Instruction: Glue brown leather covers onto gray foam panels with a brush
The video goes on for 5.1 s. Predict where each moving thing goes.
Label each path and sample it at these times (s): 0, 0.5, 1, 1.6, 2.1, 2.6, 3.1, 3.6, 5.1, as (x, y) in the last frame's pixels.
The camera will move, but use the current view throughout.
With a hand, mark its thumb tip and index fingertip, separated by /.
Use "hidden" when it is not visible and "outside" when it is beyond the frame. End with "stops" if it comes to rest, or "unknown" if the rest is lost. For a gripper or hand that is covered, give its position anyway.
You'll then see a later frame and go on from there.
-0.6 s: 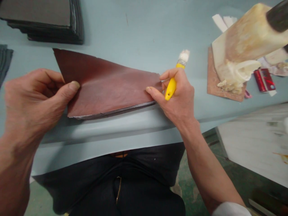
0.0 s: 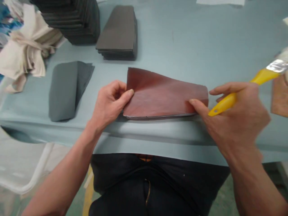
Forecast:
brown leather cover: (163, 97) (161, 95) (160, 96) (160, 95) (160, 94) (158, 94) (158, 95) (158, 91) (158, 94)
yellow-handled glue brush: (256, 81) (233, 84) (230, 86) (229, 87) (229, 85) (230, 85) (228, 83) (225, 85) (223, 85)
left hand: (134, 91)/(128, 97) (134, 91)/(129, 97) (132, 92)/(128, 98) (133, 92)/(128, 98) (132, 92)/(128, 98) (132, 92)/(128, 98) (127, 100)/(121, 87) (170, 128)/(172, 101) (157, 133)/(153, 103)
right hand: (186, 101)/(213, 90) (191, 101)/(200, 93) (193, 103)/(199, 94) (194, 104)/(200, 93) (190, 105)/(198, 95) (182, 107)/(197, 96) (179, 105)/(193, 97) stops

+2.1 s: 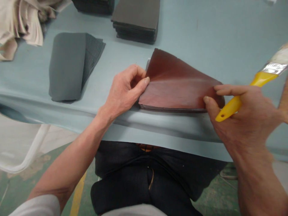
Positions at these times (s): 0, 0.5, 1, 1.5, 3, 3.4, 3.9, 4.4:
yellow-handled glue brush: (256, 83) (257, 83) (256, 81) (252, 82) (248, 82) (242, 82) (242, 83) (242, 85)
left hand: (151, 78)/(144, 84) (151, 78)/(144, 84) (149, 85)/(145, 69) (181, 121)/(190, 94) (166, 125)/(169, 94) (166, 123)/(164, 92) (191, 133)/(201, 100) (165, 121)/(156, 91)
right hand: (207, 100)/(216, 91) (196, 101)/(214, 92) (195, 99)/(211, 92) (195, 98)/(211, 91) (192, 98)/(212, 91) (190, 97)/(208, 91) (212, 94)/(209, 91) (209, 96)/(208, 95)

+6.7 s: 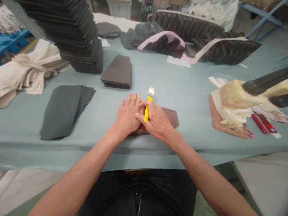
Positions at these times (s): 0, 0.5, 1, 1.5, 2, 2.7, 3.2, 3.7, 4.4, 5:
brown leather cover: (151, 119) (148, 117) (150, 118) (150, 118) (148, 117) (149, 117) (149, 117) (141, 113) (145, 116) (143, 117)
yellow-handled glue brush: (149, 104) (161, 107) (173, 106) (175, 97) (164, 90) (179, 96) (168, 104) (170, 104) stops
left hand: (143, 108)/(139, 98) (142, 108)/(138, 96) (143, 108)/(138, 96) (143, 107)/(138, 96) (143, 108)/(139, 96) (143, 108)/(139, 96) (146, 109)/(142, 96) (159, 119)/(162, 106) (137, 111)/(131, 98) (129, 111)/(132, 109)
right hand: (137, 113)/(139, 109) (147, 119)/(152, 108) (158, 116)/(164, 106) (158, 105)/(164, 95) (151, 98)/(156, 89) (167, 103)/(170, 95) (164, 114)/(158, 104) (163, 112)/(158, 107) (164, 116)/(160, 105) (161, 113)/(161, 106)

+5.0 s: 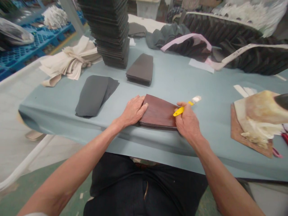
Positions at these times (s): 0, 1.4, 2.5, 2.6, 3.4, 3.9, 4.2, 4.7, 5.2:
brown leather cover: (158, 112) (160, 113) (159, 113) (159, 113) (165, 113) (165, 114) (167, 114) (162, 112) (164, 111)
yellow-handled glue brush: (187, 106) (189, 106) (188, 107) (188, 107) (208, 116) (208, 112) (211, 109) (202, 113) (206, 108)
left hand: (147, 104)/(149, 103) (139, 115)/(146, 109) (136, 119)/(145, 109) (136, 119)/(145, 109) (136, 117)/(144, 110) (132, 117)/(143, 108) (134, 115)/(142, 106) (137, 112)/(138, 103) (140, 111)/(138, 103)
right hand: (177, 111)/(177, 105) (176, 111)/(181, 105) (172, 119)/(178, 108) (173, 117)/(179, 107) (193, 114)/(201, 113) (192, 113)/(201, 112) (194, 109)/(203, 109) (189, 112)/(193, 109) (192, 109)/(195, 106)

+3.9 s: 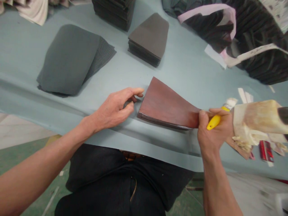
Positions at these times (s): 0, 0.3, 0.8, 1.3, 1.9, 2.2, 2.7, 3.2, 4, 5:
brown leather cover: (167, 107) (172, 107) (166, 104) (170, 103) (173, 100) (167, 99) (176, 99) hidden (152, 98) outside
yellow-handled glue brush: (222, 114) (233, 112) (215, 113) (222, 109) (225, 98) (221, 105) (232, 100) hidden (270, 61) (204, 106)
left hand: (129, 105)/(145, 95) (133, 103)/(145, 92) (138, 99)/(139, 86) (142, 98)/(139, 86) (141, 96)/(138, 86) (141, 96)/(137, 86) (139, 96)/(137, 87) (159, 72)/(141, 42) (98, 98)/(120, 94) unknown
right hand: (203, 112)/(211, 112) (210, 108)/(219, 110) (201, 110)/(204, 107) (205, 107)/(209, 104) (208, 98)/(211, 96) (205, 99)/(208, 101) (214, 97)/(217, 98) unknown

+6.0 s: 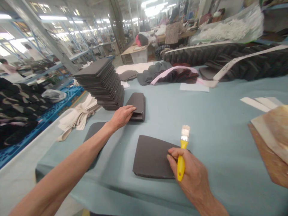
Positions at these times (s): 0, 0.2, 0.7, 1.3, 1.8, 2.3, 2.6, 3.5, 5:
yellow-handled glue brush: (183, 152) (183, 152) (183, 151) (183, 151) (179, 137) (152, 108) (147, 107) (166, 128) (223, 211)
left hand: (131, 113)/(137, 109) (130, 115)/(136, 110) (132, 126)/(133, 107) (132, 121)/(131, 106) (132, 121)/(129, 107) (132, 121)/(130, 107) (133, 121)/(130, 107) (136, 100)/(137, 96) (142, 114)/(139, 97)
right hand: (170, 154)/(173, 158) (170, 155)/(173, 157) (170, 154)/(173, 155) (170, 154)/(174, 155) (166, 142)/(171, 139) (146, 121)/(148, 115) (143, 119)/(145, 115) (152, 136)/(158, 133) (193, 200)/(196, 195)

